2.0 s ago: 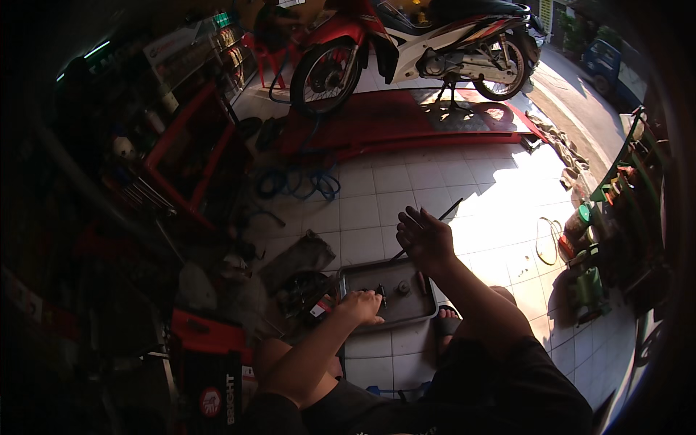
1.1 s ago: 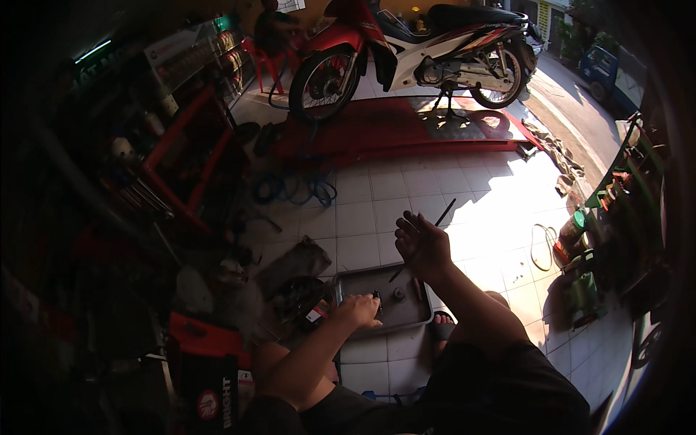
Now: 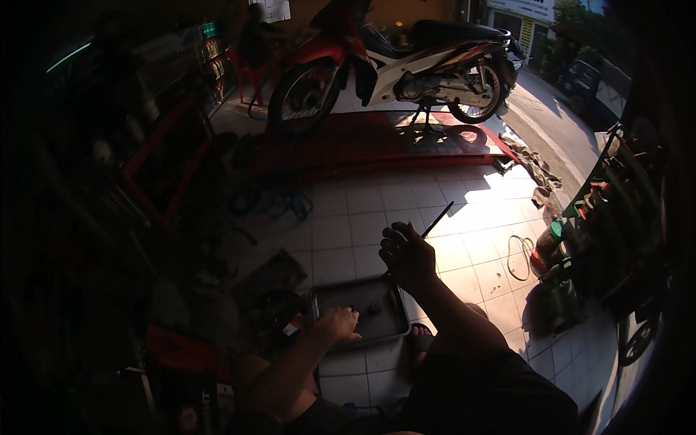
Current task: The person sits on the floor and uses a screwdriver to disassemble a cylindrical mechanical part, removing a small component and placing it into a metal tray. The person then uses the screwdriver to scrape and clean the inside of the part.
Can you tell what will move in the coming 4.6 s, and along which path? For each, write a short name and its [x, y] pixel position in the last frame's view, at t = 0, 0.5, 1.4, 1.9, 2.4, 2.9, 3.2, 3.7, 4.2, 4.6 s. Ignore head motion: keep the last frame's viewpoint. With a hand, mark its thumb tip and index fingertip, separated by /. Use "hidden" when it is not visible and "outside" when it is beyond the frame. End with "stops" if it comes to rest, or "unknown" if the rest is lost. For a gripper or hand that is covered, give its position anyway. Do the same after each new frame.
long thin metal screwdriver shaft: [420, 239] [408, 242] [402, 246] [408, 243] [419, 235] [413, 240] [408, 234] [411, 232] [409, 234] [411, 249]
right hand: [405, 228]/[387, 226] [400, 230]/[384, 231] [393, 232]/[378, 235] [406, 225]/[388, 225] [416, 218]/[399, 216] [414, 218]/[394, 217] [412, 219]/[393, 217] [401, 228]/[392, 218] [400, 229]/[393, 217] [399, 243]/[391, 231]

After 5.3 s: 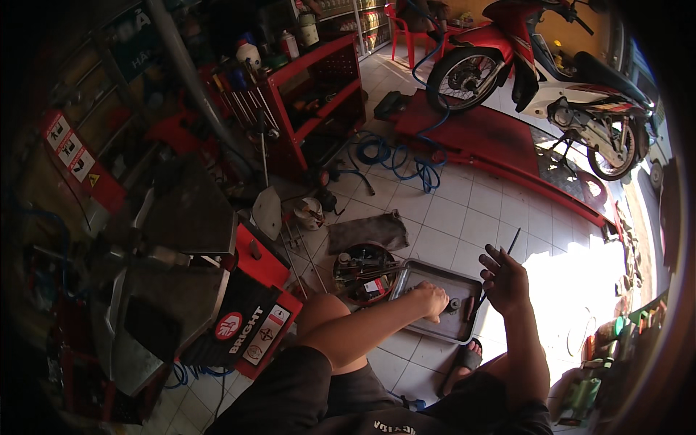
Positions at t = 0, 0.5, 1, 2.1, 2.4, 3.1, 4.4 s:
long thin metal screwdriver shaft: [498, 271] [508, 261] [527, 261] [506, 254] [507, 248] [515, 248] [524, 242]
right hand: [498, 258]/[493, 244] [518, 244]/[504, 237] [530, 240]/[517, 235] [511, 241]/[495, 232] [505, 240]/[491, 233] [503, 249]/[501, 238] [522, 238]/[517, 228]

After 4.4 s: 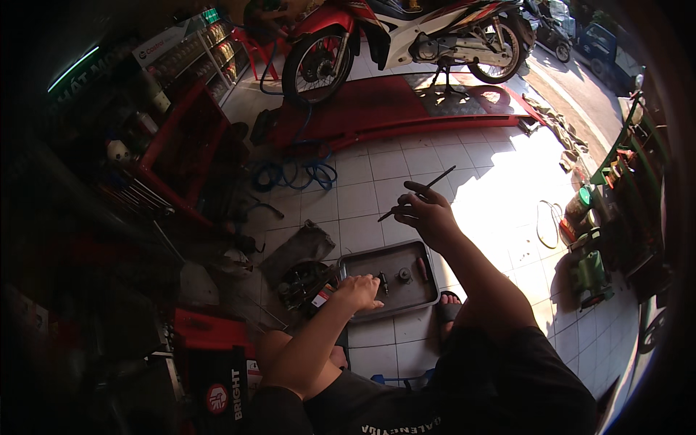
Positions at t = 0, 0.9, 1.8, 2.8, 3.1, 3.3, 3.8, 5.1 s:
long thin metal screwdriver shaft: [418, 194] [371, 192] [388, 186] [417, 195] [398, 186] [377, 201] [353, 231] [391, 291]
cylindrical metal motor housing: [405, 275] [405, 275] [405, 275] [400, 268] [380, 230] [373, 221] [357, 252] [292, 251]
left hand: [381, 304]/[372, 284] [345, 288]/[333, 264] [356, 331]/[353, 315] [397, 267]/[393, 265] [365, 238]/[370, 230] [349, 236]/[355, 228] [367, 266]/[351, 235] [309, 247]/[304, 247]
right hand: [411, 192]/[405, 185] [388, 181]/[384, 174] [400, 172]/[393, 163] [409, 171]/[404, 177] [381, 208]/[393, 196] [364, 233]/[378, 215] [353, 266]/[356, 233] [385, 294]/[394, 295]

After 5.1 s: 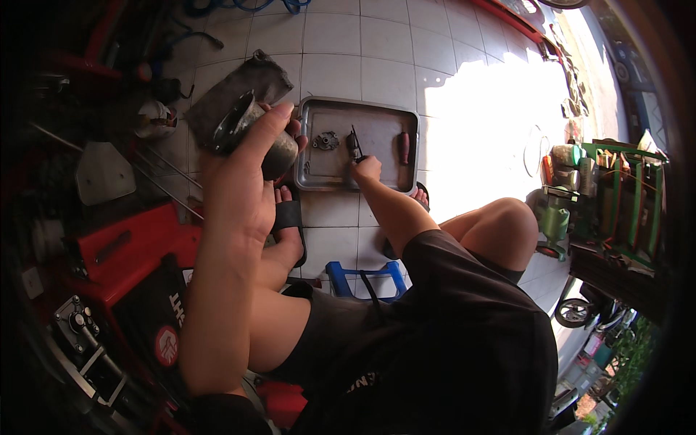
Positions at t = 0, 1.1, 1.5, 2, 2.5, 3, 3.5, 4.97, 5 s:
long thin metal screwdriver shaft: [360, 159] [508, 191] [476, 199] [465, 169] hidden hidden hidden [362, 187] [360, 189]
small motor armature with shaft: [353, 147] [431, 138] [421, 150] [406, 148] [375, 139] hidden hidden [343, 107] [342, 115]
left hand: [290, 113]/[274, 110] [363, 134]/[352, 94] [384, 145]/[383, 103] [395, 161]/[399, 123] [397, 165]/[387, 137] [389, 165]/[385, 136] [389, 144]/[368, 120] [381, 121]/[354, 86] [385, 122]/[357, 87]
right hand: [353, 162]/[362, 164] [504, 134]/[504, 162] [482, 147]/[491, 176] [458, 134]/[472, 152] [396, 165]/[411, 150] [394, 156]/[400, 140] [384, 153]/[381, 137] [368, 175]/[384, 122] [370, 173]/[386, 126]

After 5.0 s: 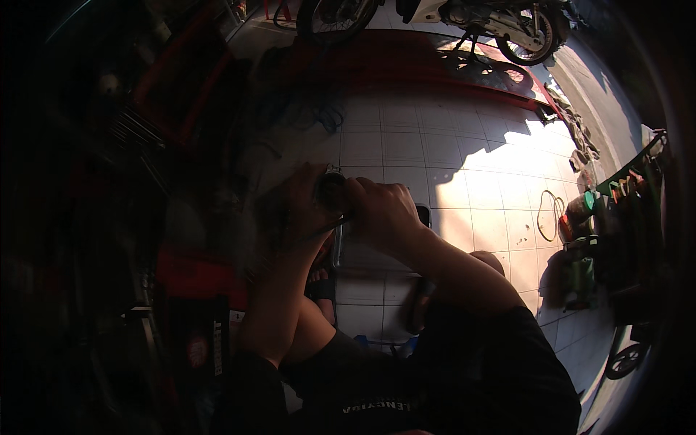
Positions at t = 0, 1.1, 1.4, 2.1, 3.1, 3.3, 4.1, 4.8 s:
long thin metal screwdriver shaft: [340, 222] [350, 222] [347, 217] [355, 222] [337, 226] hidden hidden hidden
cylindrical metal motor housing: [329, 190] [336, 197] [333, 198] [337, 196] [327, 199] [329, 208] [331, 199] [320, 208]
small motor armature with shaft: [336, 190] [343, 195] [340, 197] [343, 196] [334, 200] [335, 209] hidden hidden
left hand: [349, 187]/[333, 171] [353, 200]/[338, 178] [349, 197]/[333, 176] [355, 198]/[345, 178] [341, 199]/[332, 187] [341, 214]/[332, 193] [330, 206]/[324, 191] [328, 202]/[319, 182]
right hand: [346, 214]/[349, 188] [353, 208]/[355, 199] [354, 207]/[354, 198] [358, 211]/[354, 195] [345, 223]/[351, 205] [346, 230]/[347, 211] [344, 225]/[336, 206] [341, 219]/[336, 201]

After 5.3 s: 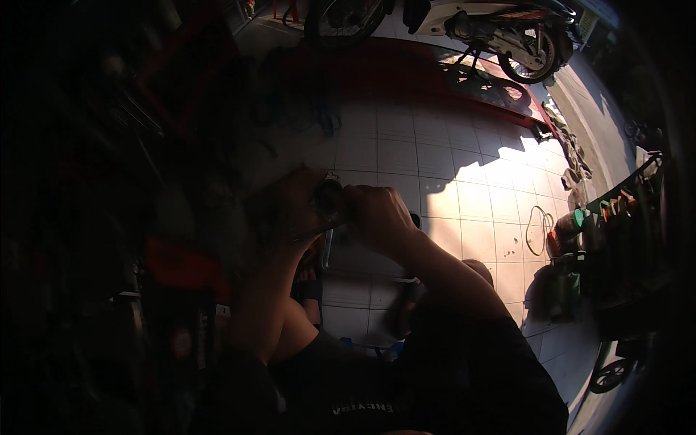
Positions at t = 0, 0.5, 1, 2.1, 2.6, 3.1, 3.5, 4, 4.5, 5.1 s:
long thin metal screwdriver shaft: [340, 223] [330, 225] [322, 233] [334, 228] [340, 220] [342, 227] [343, 228] [347, 216] [341, 230] [336, 248]
cylindrical metal motor housing: [327, 199] [327, 200] [311, 201] [320, 201] [324, 203] [327, 203] [328, 206] [334, 194] [326, 195] [323, 210]
small motor armature with shaft: [333, 199] [331, 201] [317, 203] [325, 203] [331, 204] [332, 204] [333, 206] [339, 196] [331, 199] [326, 212]
left hand: [344, 195]/[331, 184] [339, 208]/[328, 181] [329, 205]/[318, 187] [338, 206]/[328, 190] [341, 204]/[332, 190] [344, 214]/[339, 188] [346, 220]/[344, 190] [351, 200]/[342, 180] [343, 189]/[332, 175] [343, 215]/[337, 193]
right hand: [345, 205]/[348, 204] [346, 213]/[338, 202] [330, 222]/[333, 205] [339, 225]/[344, 208] [335, 215]/[346, 202] [340, 220]/[343, 202] [345, 224]/[342, 205] [342, 199]/[353, 205] [335, 207]/[349, 207] [342, 235]/[344, 216]

